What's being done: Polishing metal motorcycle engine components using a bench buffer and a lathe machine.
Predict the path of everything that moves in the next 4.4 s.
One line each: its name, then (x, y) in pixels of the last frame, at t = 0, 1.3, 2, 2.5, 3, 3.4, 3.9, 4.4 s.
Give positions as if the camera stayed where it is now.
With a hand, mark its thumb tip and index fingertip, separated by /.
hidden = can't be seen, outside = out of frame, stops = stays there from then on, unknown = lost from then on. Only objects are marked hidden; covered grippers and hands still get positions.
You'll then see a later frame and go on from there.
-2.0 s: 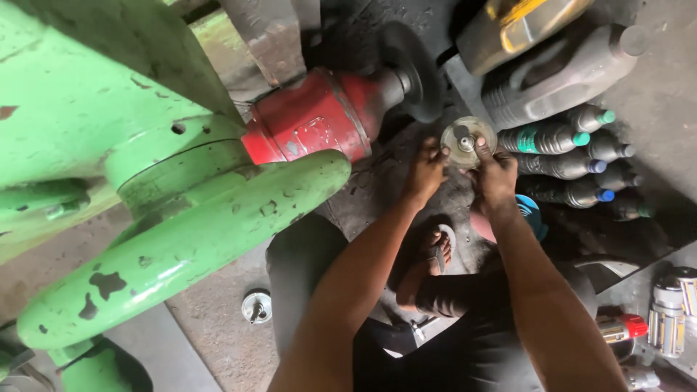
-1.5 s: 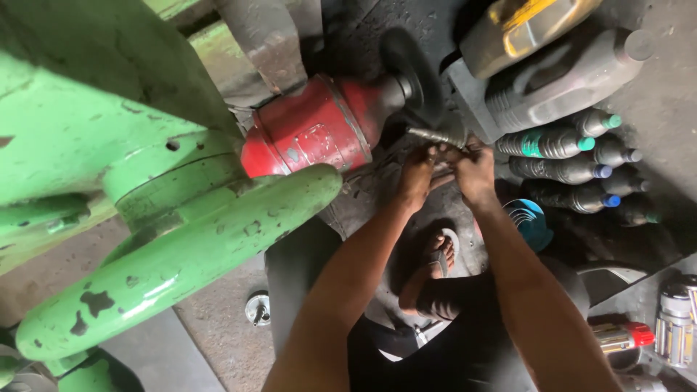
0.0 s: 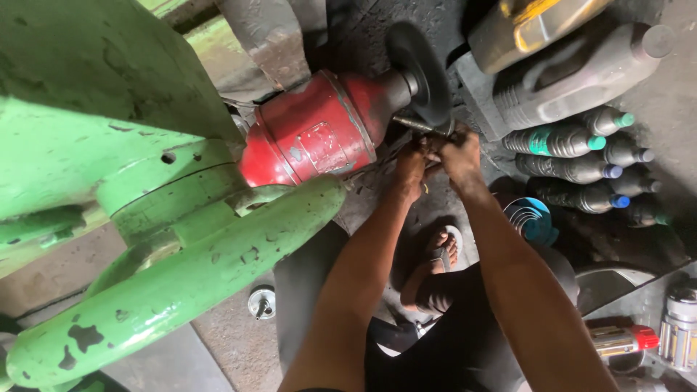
steel crankshaft half (disc with shaft): (438, 130) (458, 132) (450, 134) (447, 128) (452, 132) (460, 132) (457, 140) (445, 125)
left hand: (426, 137)/(436, 142) (440, 147)/(443, 143) (433, 143)/(442, 146) (437, 145)/(444, 142) (440, 142)/(449, 145) (454, 148)/(458, 145) (440, 143)/(443, 142) (434, 138)/(442, 141)
right hand: (432, 140)/(433, 128) (457, 148)/(459, 135) (461, 145)/(459, 138) (442, 144)/(442, 135) (455, 143)/(453, 132) (462, 142)/(461, 135) (466, 143)/(465, 133) (442, 139)/(447, 130)

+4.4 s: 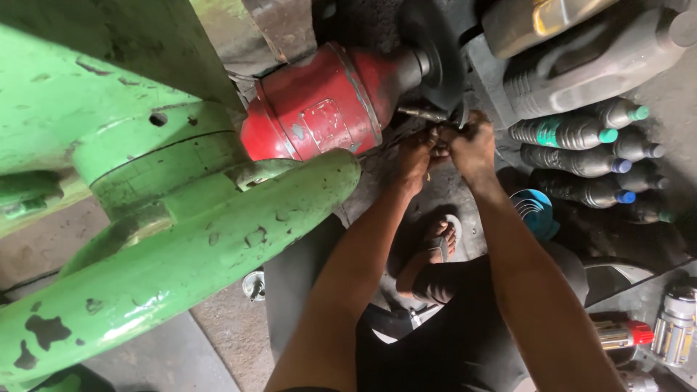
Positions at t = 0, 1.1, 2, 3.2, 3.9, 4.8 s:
steel crankshaft half (disc with shaft): (446, 118) (441, 131) (448, 129) (442, 128) (448, 126) (443, 132)
left hand: (435, 131)/(443, 134) (428, 138)/(436, 143) (436, 138)/(437, 132) (440, 139)/(448, 148) (441, 136)/(449, 137) (434, 144)/(441, 143)
right hand: (443, 132)/(448, 123) (445, 141)/(455, 129) (462, 129)/(471, 111) (455, 134)/(455, 125) (456, 138)/(455, 130) (453, 141)/(452, 132)

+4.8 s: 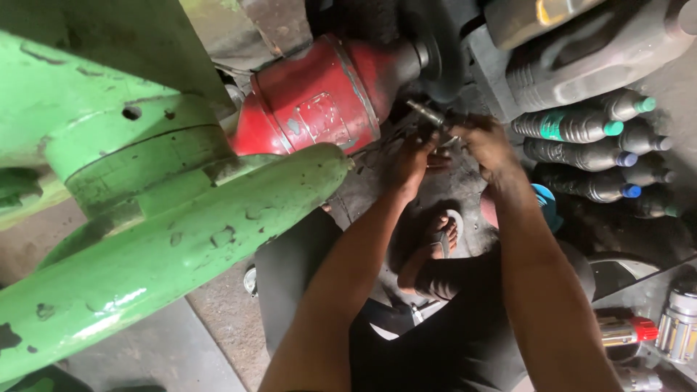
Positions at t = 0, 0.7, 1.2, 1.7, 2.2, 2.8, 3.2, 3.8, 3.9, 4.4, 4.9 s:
steel crankshaft half (disc with shaft): (441, 123) (445, 134) (428, 125) (443, 108) (425, 121) (449, 104) (425, 121) (437, 106) (444, 103) (427, 113) (444, 103)
left hand: (432, 135)/(439, 134) (426, 126)/(433, 127) (410, 115)/(423, 115) (406, 97)/(439, 103) (406, 110)/(422, 104) (413, 93)/(455, 97) (402, 107)/(426, 107) (406, 89)/(446, 96) (406, 85)/(452, 93) (402, 101)/(411, 96) (412, 84)/(442, 88)
right hand: (451, 131)/(450, 123) (474, 125)/(471, 123) (458, 87)/(453, 87) (473, 66)/(467, 69) (460, 79)/(454, 87) (478, 48)/(474, 60) (458, 78)/(453, 84) (468, 55)/(457, 67) (473, 49)/(462, 62) (453, 76)/(447, 86) (469, 49)/(458, 64)

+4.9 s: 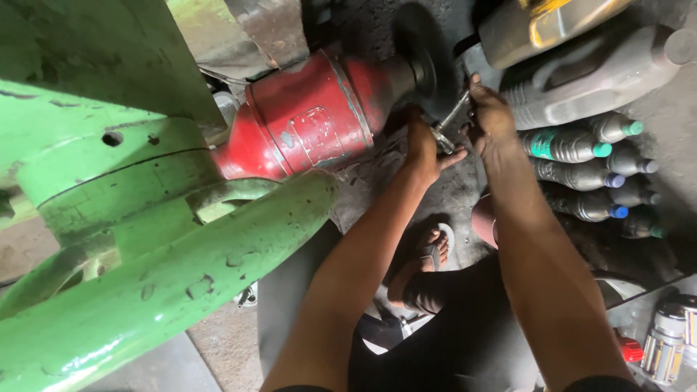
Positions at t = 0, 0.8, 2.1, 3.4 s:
steel crankshaft half (disc with shaft): (446, 128) (427, 139) (435, 136) (435, 132)
left hand: (414, 107)/(446, 113) (403, 120)/(436, 125) (405, 111)/(447, 123) (401, 114)/(440, 120)
right hand: (476, 76)/(464, 89) (455, 100)/(443, 96) (466, 85)/(451, 89) (469, 79)/(458, 92)

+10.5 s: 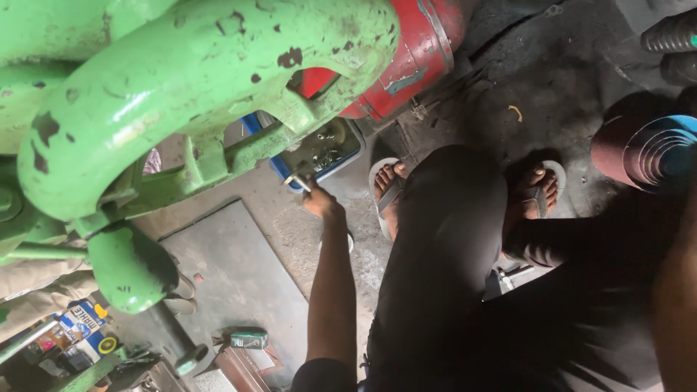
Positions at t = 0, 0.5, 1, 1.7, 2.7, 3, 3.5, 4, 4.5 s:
steel crankshaft half (disc with shaft): (298, 183) (287, 178) (273, 210) outside (519, 35) (517, 34) (524, 41) (515, 40) (515, 36)
left hand: (310, 176)/(316, 181) (298, 177)/(294, 183) (292, 196)/(288, 200) (557, 5)/outside (523, 51)/(517, 36) (526, 50)/(514, 38) (521, 54)/(517, 46) (514, 51)/(503, 44) (515, 48)/(499, 42)

